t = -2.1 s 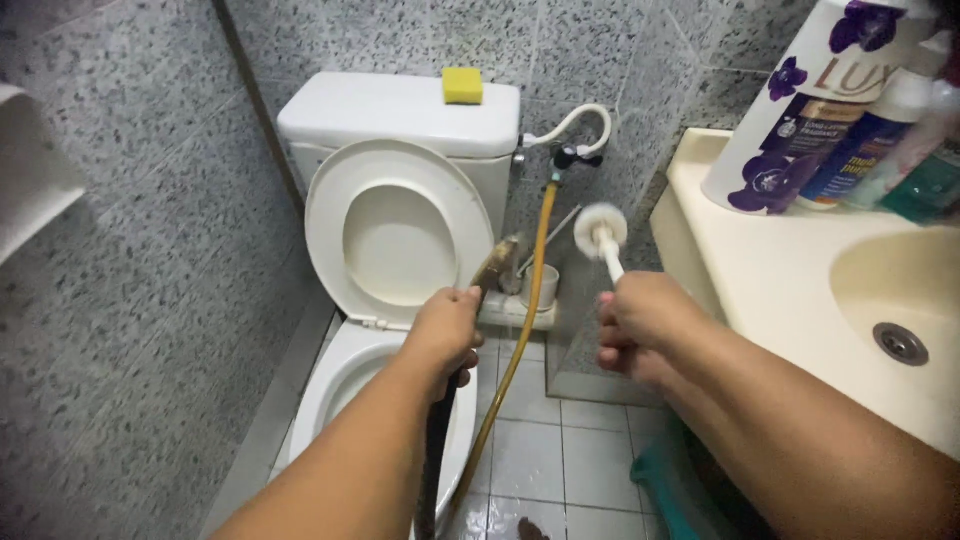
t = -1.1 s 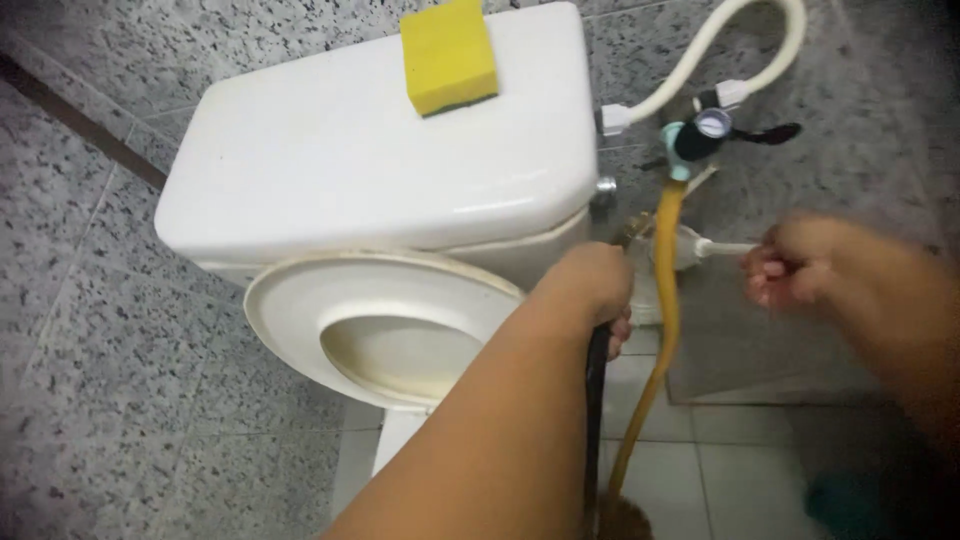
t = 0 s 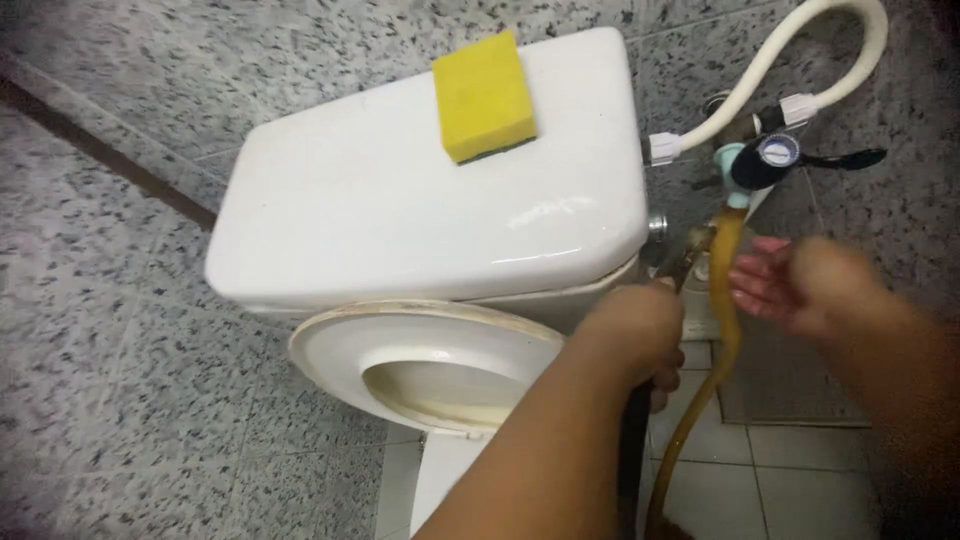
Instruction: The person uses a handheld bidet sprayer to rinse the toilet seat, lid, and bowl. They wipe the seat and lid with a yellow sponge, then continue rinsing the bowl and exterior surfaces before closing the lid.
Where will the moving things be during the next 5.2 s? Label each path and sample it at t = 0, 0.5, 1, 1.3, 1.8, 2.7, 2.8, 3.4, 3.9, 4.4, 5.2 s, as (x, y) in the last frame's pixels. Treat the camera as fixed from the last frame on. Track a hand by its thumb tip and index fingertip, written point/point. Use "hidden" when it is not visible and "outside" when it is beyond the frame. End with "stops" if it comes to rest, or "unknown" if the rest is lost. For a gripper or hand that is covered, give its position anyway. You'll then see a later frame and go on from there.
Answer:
dark and yellow water hose: (636, 413) outside outside (415, 537) (379, 454) (288, 418) (263, 438) (209, 303) (241, 163) (231, 173) (300, 149)
yellow sponge: (483, 99) (483, 99) (483, 99) (483, 99) (483, 99) (483, 99) (483, 99) (510, 76) (549, 125) outside (566, 23)
left hand: (683, 328)/(686, 348) outside (416, 454)/(462, 492) (300, 384)/(356, 392) (301, 281)/(356, 301) (132, 252)/(213, 271) (115, 262)/(212, 281) (118, 89)/(232, 138) outside/(290, 19) (212, 8)/(293, 42) (319, 25)/(367, 65)
right hand: (788, 254)/(770, 249) (779, 213)/(755, 223) (535, 349)/(506, 370) (240, 436)/(292, 474) (352, 153)/(346, 197) (298, 224)/(316, 229) (324, 228)/(339, 230) (511, 139)/(530, 81) (542, 112)/(562, 35) outside (627, 62)/(567, 44)

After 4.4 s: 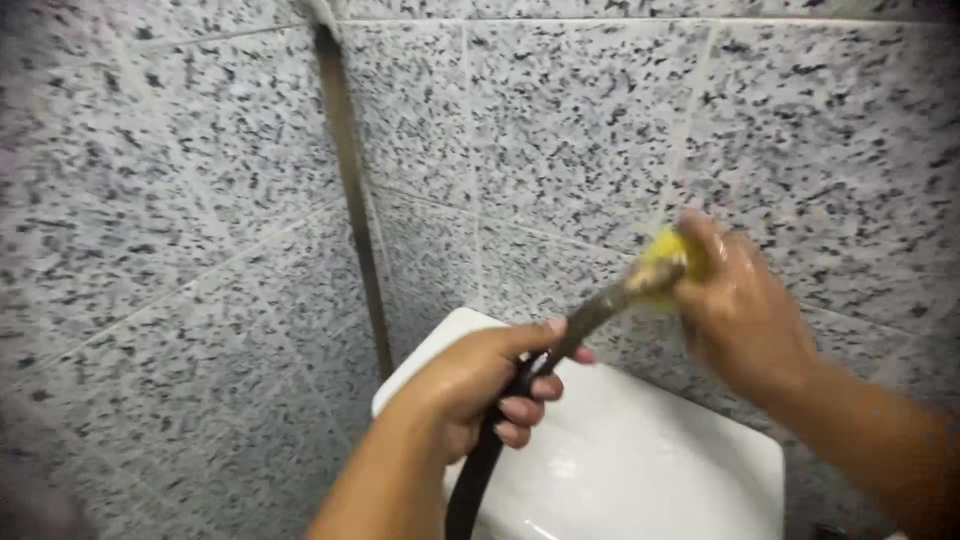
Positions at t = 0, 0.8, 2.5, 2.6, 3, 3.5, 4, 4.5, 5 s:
dark and yellow water hose: (502, 413) (540, 405) (730, 321) (723, 316) (598, 275) (471, 211) (419, 231) (352, 295) (326, 303)
yellow sponge: (669, 264) (729, 378) hidden outside (781, 126) (696, 1) outside (479, 12) (504, 217)
left hand: (553, 323)/(585, 362) (595, 344)/(612, 384) (810, 238)/(817, 285) (800, 235)/(811, 284) (645, 205)/(658, 246) (500, 111)/(538, 153) (438, 127)/(473, 161) (362, 215)/(388, 246) (333, 231)/(357, 257)
right hand: (680, 297)/(654, 286) (771, 436)/(723, 381) unknown

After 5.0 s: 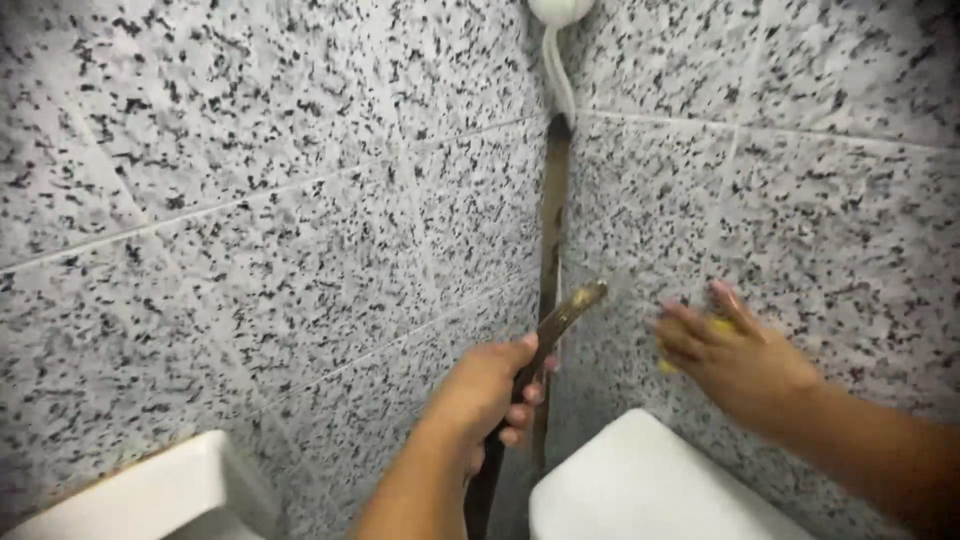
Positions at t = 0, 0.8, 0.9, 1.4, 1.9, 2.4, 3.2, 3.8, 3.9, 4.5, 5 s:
dark and yellow water hose: (507, 413) (499, 464) (502, 478) outside outside outside outside outside outside outside outside
yellow sponge: (698, 339) (659, 350) (677, 388) (632, 518) (646, 452) outside outside outside outside outside outside
left hand: (530, 337)/(547, 370) (529, 389)/(542, 426) (538, 405)/(549, 444) (550, 497)/outside (523, 495)/outside outside outside outside outside outside outside
right hand: (735, 385)/(656, 357) (690, 397)/(629, 356) (700, 442)/(647, 390) outside/(638, 525) (645, 498)/(649, 444) outside outside outside outside outside outside

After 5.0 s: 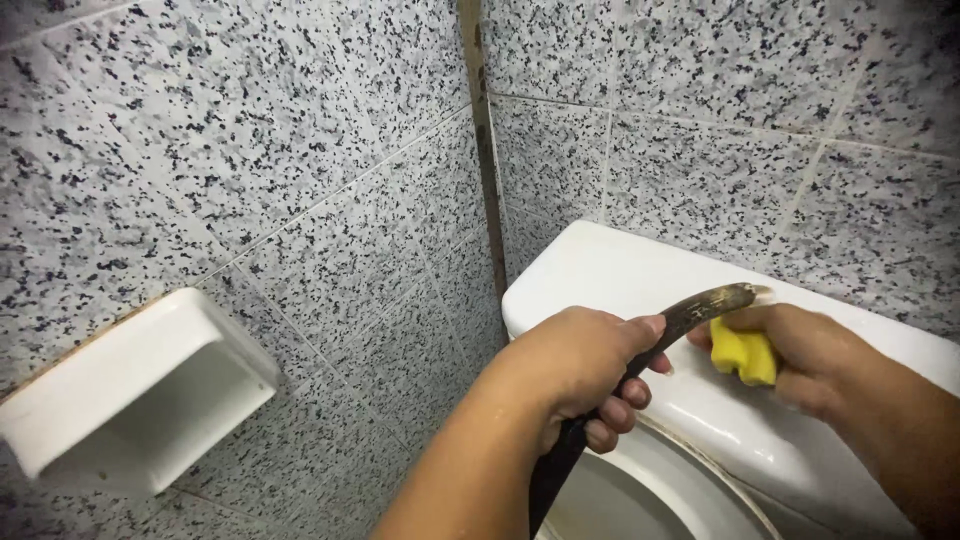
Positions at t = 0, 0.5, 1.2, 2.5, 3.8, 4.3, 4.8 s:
dark and yellow water hose: (600, 397) (546, 406) outside outside outside outside outside
yellow sponge: (742, 349) (769, 371) (811, 422) outside hidden hidden hidden
left hand: (653, 324)/(659, 373) (536, 291)/(553, 309) (713, 520)/outside outside outside unknown
right hand: (735, 316)/(713, 313) (769, 335)/(753, 346) (837, 396)/(832, 374) outside unknown

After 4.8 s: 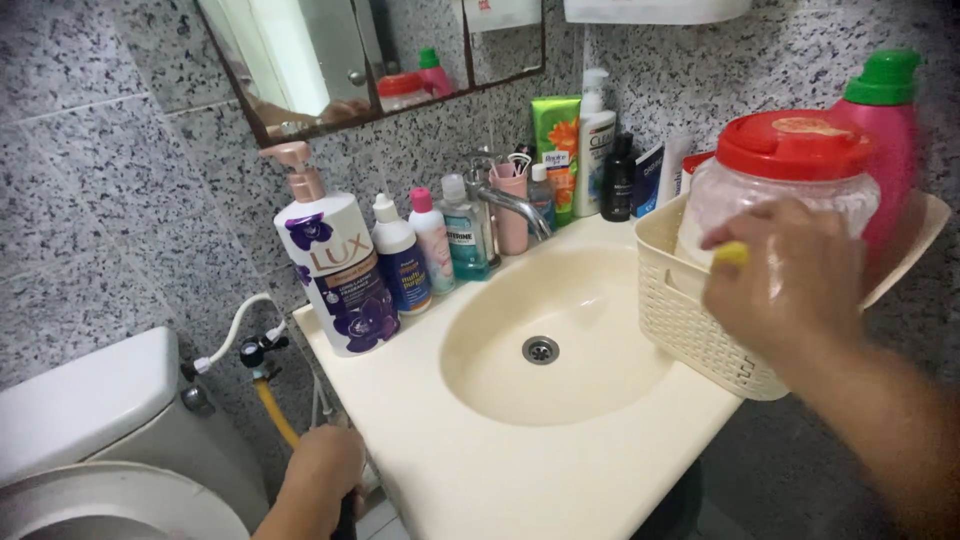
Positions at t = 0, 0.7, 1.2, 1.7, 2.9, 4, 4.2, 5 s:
dark and yellow water hose: (348, 510) outside outside outside (72, 485) (158, 464) (192, 468) outside
white toilet seat: (113, 513) (113, 513) (113, 513) (113, 513) outside outside outside outside
white toilet lid: (98, 530) (98, 530) (98, 530) (98, 530) outside outside outside outside
left hand: (342, 499)/(354, 494) outside outside outside outside (93, 506)/(51, 456) (91, 512)/(61, 488) outside
right hand: (725, 276)/(712, 251) (260, 507)/(254, 506) outside outside (29, 476)/(31, 503) (126, 436)/(132, 453) (161, 446)/(168, 417) outside

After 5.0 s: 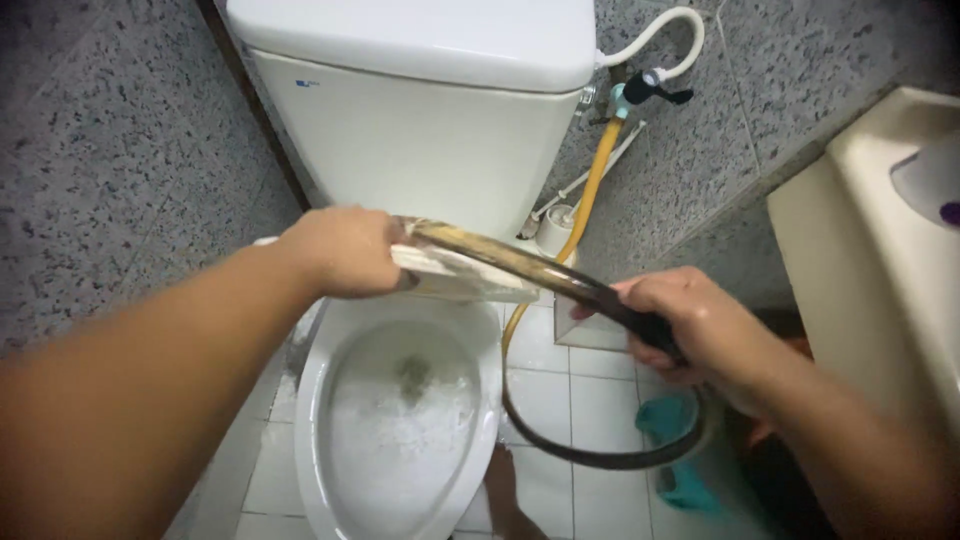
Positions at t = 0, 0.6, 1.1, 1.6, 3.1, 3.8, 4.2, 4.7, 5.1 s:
dark and yellow water hose: (638, 322) (630, 415) (567, 418) (583, 365) (402, 214) (606, 208) (650, 309) (675, 325) (631, 306)
white toilet seat: (413, 276) (396, 430) (394, 461) (391, 497) (385, 341) (406, 279) (394, 243) (399, 208) (397, 206)
white toilet lid: (413, 258) (388, 350) (380, 362) (367, 381) (384, 319) (407, 266) (399, 222) (406, 205) (405, 175)
left hand: (408, 284)/(411, 253) (357, 435)/(389, 367) (326, 457)/(340, 373) (280, 493)/(324, 404) (314, 344)/(346, 301) (357, 276)/(377, 250) (497, 231)/(471, 220) (485, 179)/(473, 138) (480, 162)/(466, 116)
right hand: (624, 285)/(583, 320) (599, 396)/(584, 435) (509, 399)/(502, 404) (565, 369)/(571, 360) (347, 184)/(357, 152) (595, 186)/(601, 178) (639, 257)/(599, 265) (654, 292)/(632, 293) (628, 255)/(595, 248)

